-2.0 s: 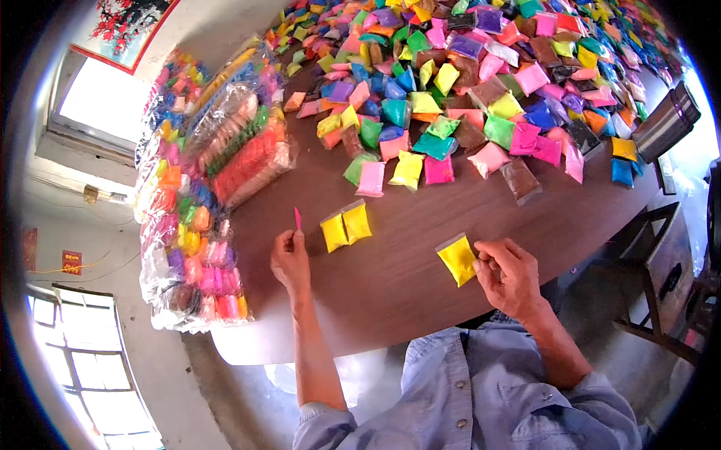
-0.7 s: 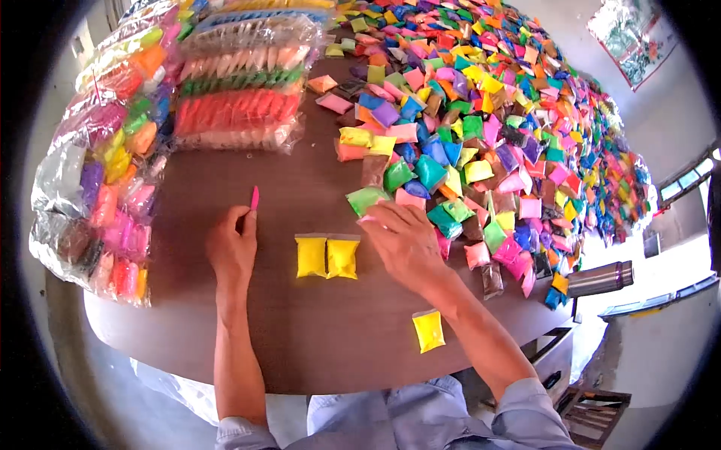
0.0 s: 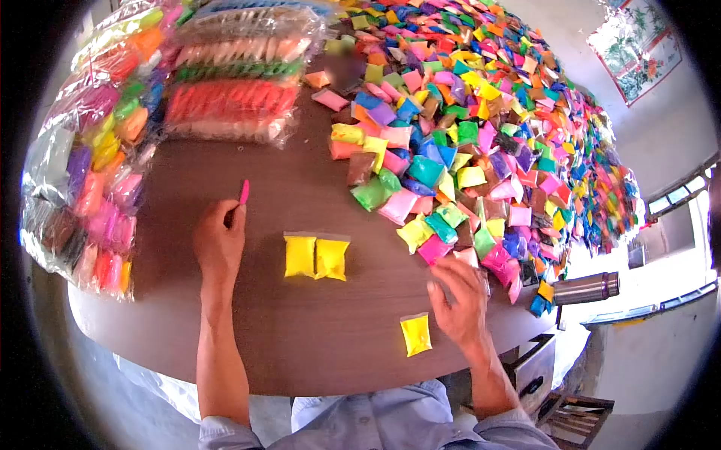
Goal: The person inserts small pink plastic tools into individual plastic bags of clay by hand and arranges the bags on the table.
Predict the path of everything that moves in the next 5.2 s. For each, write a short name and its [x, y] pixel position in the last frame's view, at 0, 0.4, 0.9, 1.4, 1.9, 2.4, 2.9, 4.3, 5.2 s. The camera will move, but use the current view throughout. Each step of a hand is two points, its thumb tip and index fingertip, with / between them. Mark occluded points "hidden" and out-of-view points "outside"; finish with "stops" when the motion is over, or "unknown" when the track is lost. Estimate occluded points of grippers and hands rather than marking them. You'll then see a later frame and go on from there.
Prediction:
small pink plastic tool: [244, 192] [242, 192] [240, 227] [242, 265] [240, 271] [233, 274] [247, 288] [410, 311] [422, 325]
yellow clay bag: [416, 334] [423, 334] [430, 337] stops
left hand: [241, 208]/[236, 206] [236, 206]/[232, 203] [229, 241]/[225, 237] [235, 287]/[230, 286] [229, 290]/[226, 289] [224, 296]/[219, 294] [238, 312]/[233, 312] [402, 322]/[393, 320] [413, 331]/[403, 328]
right hand: [433, 287]/[437, 272] [419, 357]/[430, 339] [422, 361]/[435, 341] [426, 360]/[439, 343] [431, 359]/[442, 342] [432, 357]/[443, 342] [430, 358]/[440, 339] [430, 356]/[438, 346] [431, 355]/[439, 346]

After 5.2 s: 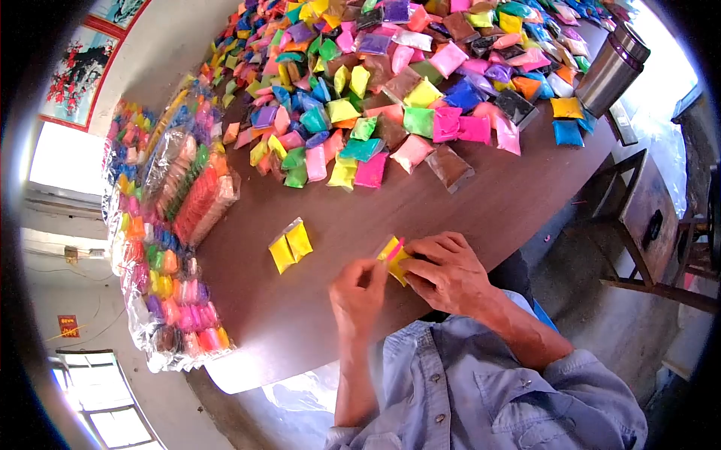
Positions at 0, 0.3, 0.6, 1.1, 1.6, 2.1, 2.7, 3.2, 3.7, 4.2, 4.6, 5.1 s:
small pink plastic tool: [394, 251] [384, 247] [370, 245] [375, 248] [384, 259] [378, 255] [370, 247] [375, 246] [385, 246] [388, 241] [385, 236] [397, 249]
left hand: [381, 263]/[375, 264] [374, 259]/[367, 259] [363, 259]/[360, 261] [366, 260]/[361, 263] [372, 269]/[368, 268] [367, 268]/[363, 269] [363, 263]/[361, 266] [367, 256]/[363, 258] [374, 257]/[370, 259] [375, 255]/[373, 256] [376, 246]/[373, 251] [386, 263]/[381, 264]

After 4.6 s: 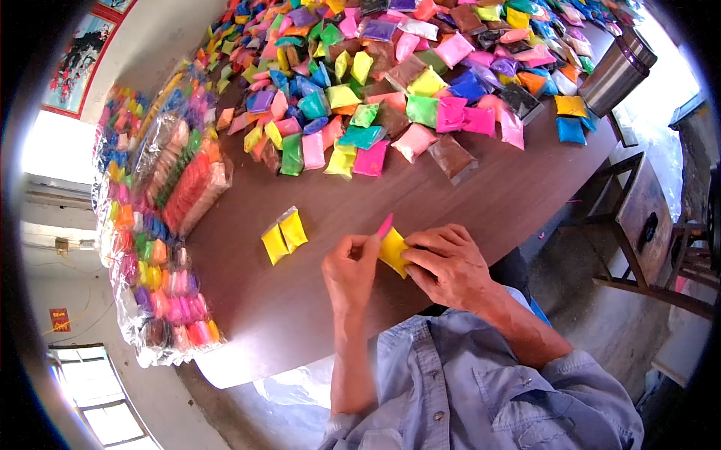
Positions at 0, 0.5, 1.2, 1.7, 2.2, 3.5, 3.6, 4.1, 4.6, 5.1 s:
small pink plastic tool: [384, 227] [397, 241] [390, 244] [377, 240] [381, 248] [383, 254] [384, 254] [370, 243] [378, 244] [388, 250]
left hand: [374, 237]/[371, 242] [385, 255]/[379, 256] [377, 257]/[373, 259] [369, 254]/[364, 258] [374, 259]/[369, 263] [373, 266]/[369, 270] [375, 265]/[370, 268] [364, 259]/[361, 265] [370, 257]/[365, 261] [376, 263]/[371, 262]

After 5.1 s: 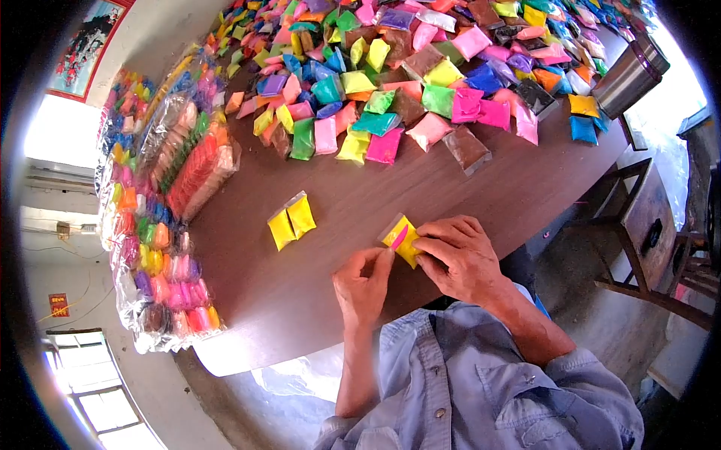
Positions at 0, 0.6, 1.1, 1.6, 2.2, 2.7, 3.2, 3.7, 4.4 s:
small pink plastic tool: [399, 238] [386, 227] [396, 230] [402, 238] [388, 224] [396, 229] [400, 235] [390, 225] [395, 228]

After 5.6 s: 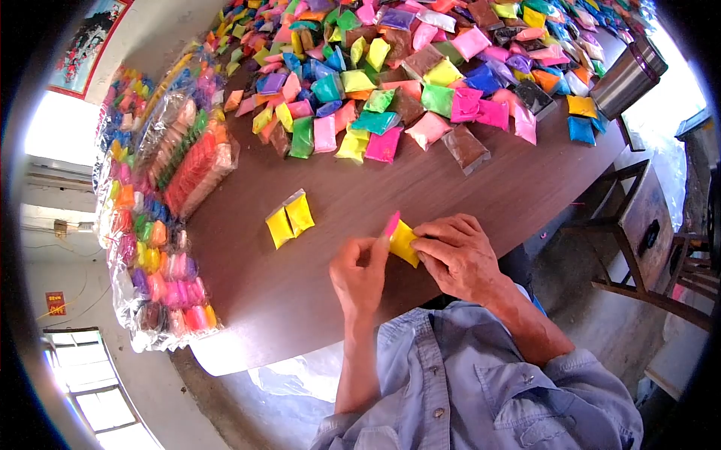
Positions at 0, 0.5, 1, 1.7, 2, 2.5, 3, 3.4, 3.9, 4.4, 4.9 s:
small pink plastic tool: [391, 225] [398, 220] [409, 234] [404, 241] [377, 234] [380, 252] [387, 253] [381, 245] [389, 251] [370, 245] [386, 247]
yellow clay bag: [403, 242] [405, 243] [400, 242] [400, 241] [399, 243] [395, 247] [395, 247] [391, 247] stops
left hand: [381, 240]/[377, 244] [386, 231]/[380, 236] [394, 246]/[388, 251] [391, 256]/[385, 258] [371, 246]/[365, 253] [371, 265]/[367, 271] [378, 268]/[374, 271] [370, 260]/[367, 264] [380, 268]/[375, 272] [363, 263]/[360, 269] [378, 265]/[375, 269]
right hand: [427, 256]/[419, 245] [426, 255]/[420, 246] [426, 257]/[418, 243] [423, 259]/[421, 248] [422, 259]/[419, 250] [414, 238]/[403, 228] [413, 242]/[404, 233] [412, 244]/[404, 235] [406, 246]/[399, 231] [405, 253]/[404, 232] [405, 259]/[403, 233]

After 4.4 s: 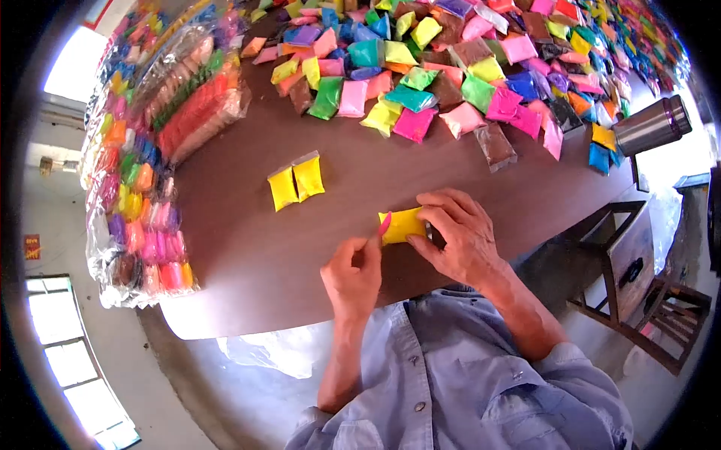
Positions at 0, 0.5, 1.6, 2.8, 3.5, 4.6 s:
small pink plastic tool: [384, 224] [401, 229] [367, 226] [400, 222] [387, 215] [387, 205]
left hand: [374, 241]/[369, 248] [391, 246]/[386, 250] [363, 244]/[359, 249] [389, 238]/[383, 239] [378, 231]/[372, 234] [375, 220]/[370, 228]
right hand: [419, 238]/[425, 216] [420, 245]/[424, 218] [417, 247]/[424, 219] [432, 221]/[436, 216] stops

